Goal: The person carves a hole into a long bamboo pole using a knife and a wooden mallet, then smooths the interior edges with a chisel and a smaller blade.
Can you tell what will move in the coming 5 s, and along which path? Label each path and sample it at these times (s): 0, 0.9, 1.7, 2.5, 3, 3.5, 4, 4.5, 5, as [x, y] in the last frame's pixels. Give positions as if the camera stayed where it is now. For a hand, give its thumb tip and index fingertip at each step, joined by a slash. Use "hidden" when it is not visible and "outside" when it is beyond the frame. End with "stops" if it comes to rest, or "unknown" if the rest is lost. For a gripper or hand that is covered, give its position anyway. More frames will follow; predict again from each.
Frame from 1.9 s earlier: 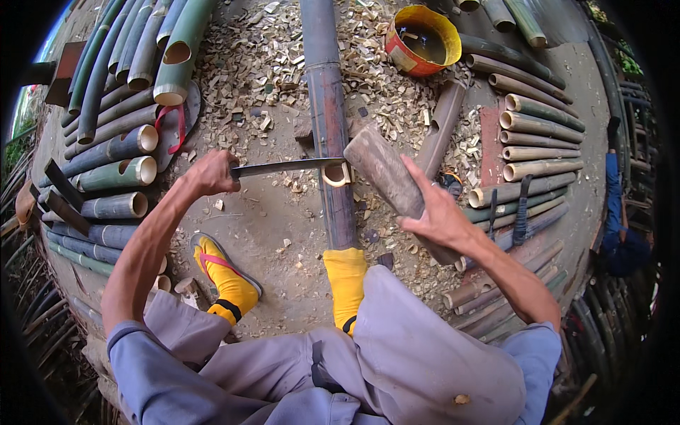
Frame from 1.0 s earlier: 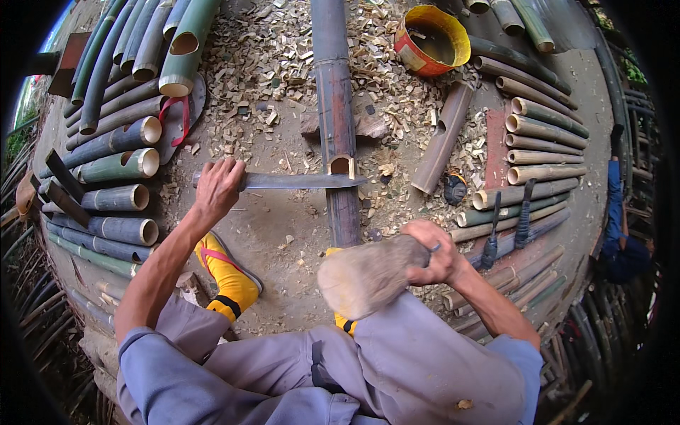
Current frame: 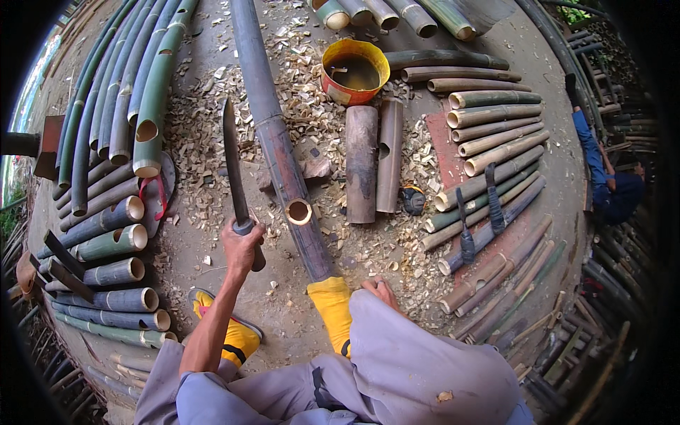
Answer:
long machete knife: [236, 183] [423, 176] [480, 164] [495, 195] stops
left hand: [261, 224]/[253, 224] [378, 264]/[367, 223] [289, 213]/[281, 222] [266, 210]/[268, 209] [258, 235]/[262, 237] [253, 236]/[256, 237] stops
right hand: [365, 299]/[364, 285] [392, 244]/[403, 226] [472, 200]/[486, 191] [310, 396]/[306, 378] [248, 324]/[239, 320] [245, 318]/[233, 311] [240, 312]/[228, 303] [239, 314]/[231, 307] [241, 324]/[232, 320]

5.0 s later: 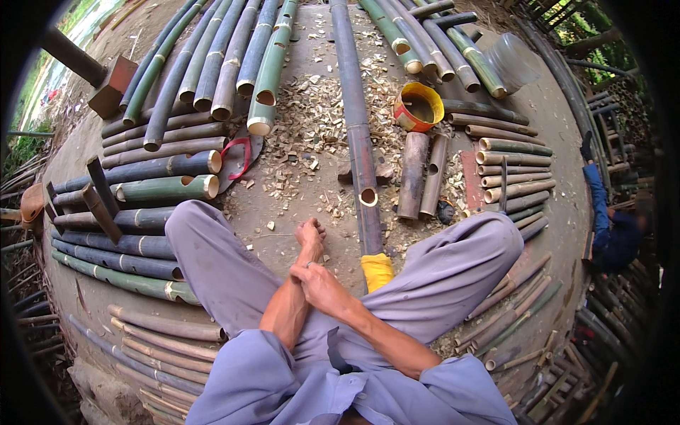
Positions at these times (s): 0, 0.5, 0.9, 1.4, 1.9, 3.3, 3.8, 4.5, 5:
left hand: [314, 217]/[314, 219] [321, 218]/[320, 219] [327, 221]/[325, 222] [359, 232]/[354, 230] [348, 222]/[345, 223] [344, 219]/[342, 221] [345, 218]/[343, 221] [354, 196]/[350, 202] [365, 213]/[354, 209]
right hand: [306, 276]/[298, 272] [311, 268]/[306, 260] [310, 274]/[304, 266] [312, 273]/[307, 265] [312, 272]/[306, 265] [314, 274]/[307, 265] [314, 275]/[308, 265] [316, 274]/[316, 247] [313, 278]/[313, 252]

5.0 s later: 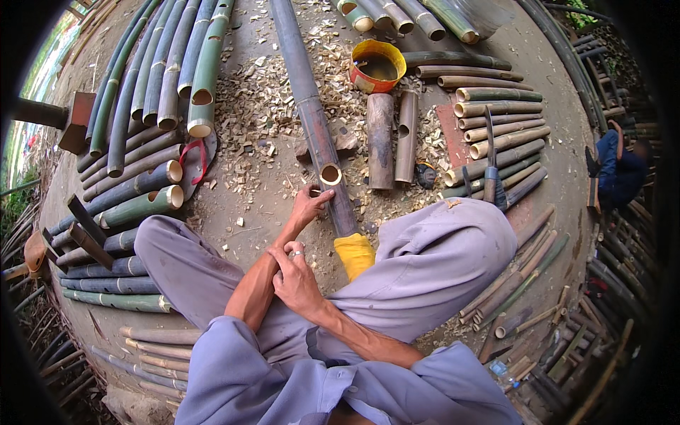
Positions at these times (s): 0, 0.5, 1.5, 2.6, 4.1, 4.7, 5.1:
right hand: [280, 273]/[273, 247] [280, 274]/[273, 249] [284, 272]/[274, 246] [287, 264]/[244, 240] [303, 154]/[275, 116] [309, 171]/[276, 133] [312, 171]/[278, 134]

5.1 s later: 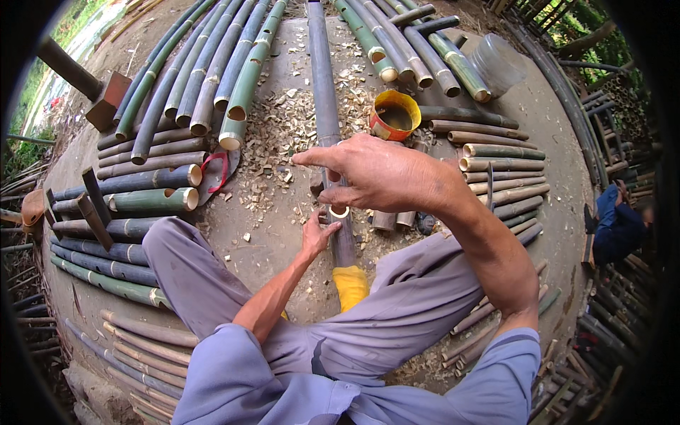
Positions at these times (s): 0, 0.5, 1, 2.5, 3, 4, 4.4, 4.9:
right hand: [331, 194]/[307, 159] [321, 198]/[299, 158] [323, 199]/[301, 160] [330, 197]/[308, 154] [324, 199]/[305, 147] [317, 202]/[298, 156] [314, 200]/[292, 156] [336, 95]/[355, 51]

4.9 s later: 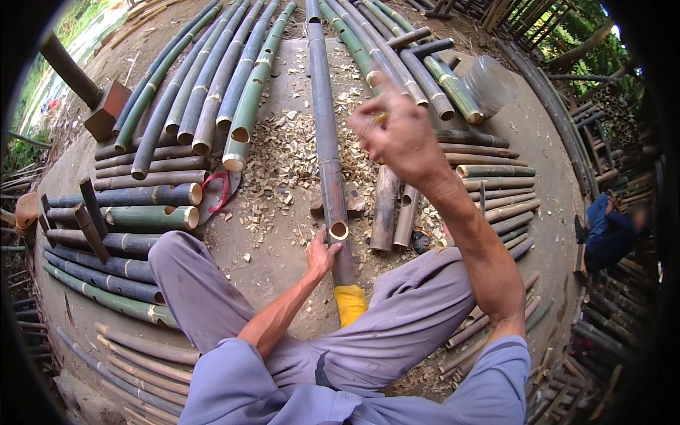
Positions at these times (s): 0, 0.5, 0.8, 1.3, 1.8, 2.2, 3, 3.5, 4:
left hand: [339, 245]/[324, 227] [337, 246]/[322, 229] [341, 246]/[327, 233] [339, 246]/[326, 234] [339, 246]/[326, 234] [340, 248]/[326, 235] [337, 248]/[326, 236] [324, 249]/[317, 240] [330, 249]/[321, 242]
right hand: [348, 127]/[365, 83] [306, 233]/[278, 156] [436, 422]/[239, 333] outside/[243, 358] outside/[247, 363] outside/[214, 354] [474, 223]/[478, 212] [464, 273]/[473, 263] [485, 268]/[493, 256]

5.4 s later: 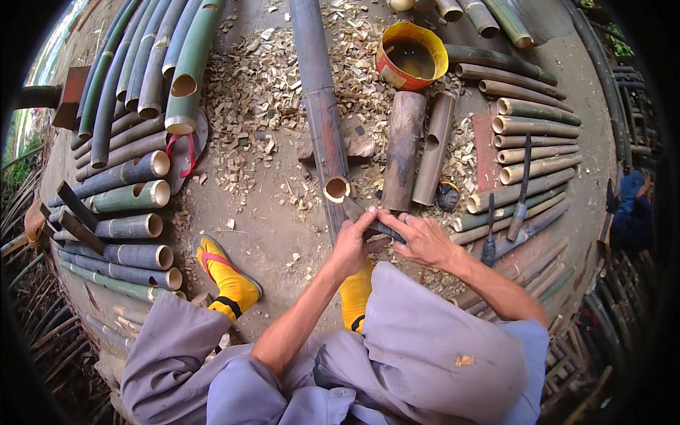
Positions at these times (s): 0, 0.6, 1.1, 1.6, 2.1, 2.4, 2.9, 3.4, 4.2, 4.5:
carving knife with black wrapped handle: [382, 226] [369, 212] [367, 203] [368, 148] [353, 219] [366, 200] [370, 178] [381, 180] [311, 232] [284, 204]
left hand: [371, 210]/[385, 211] [361, 204]/[376, 208] [363, 197]/[371, 206] [344, 187]/[358, 174] [355, 208]/[365, 220] [368, 204]/[373, 205] [355, 182]/[366, 179] [358, 201]/[378, 192] [317, 274]/[308, 263] [271, 239]/[267, 225]
right hand: [396, 240]/[378, 208] [396, 227]/[366, 205] [378, 227]/[369, 197] [370, 186]/[374, 183] [364, 237]/[357, 217] [379, 219]/[367, 191] [373, 192]/[362, 178] [377, 200]/[367, 186] [317, 247]/[312, 241] [298, 216]/[285, 208]

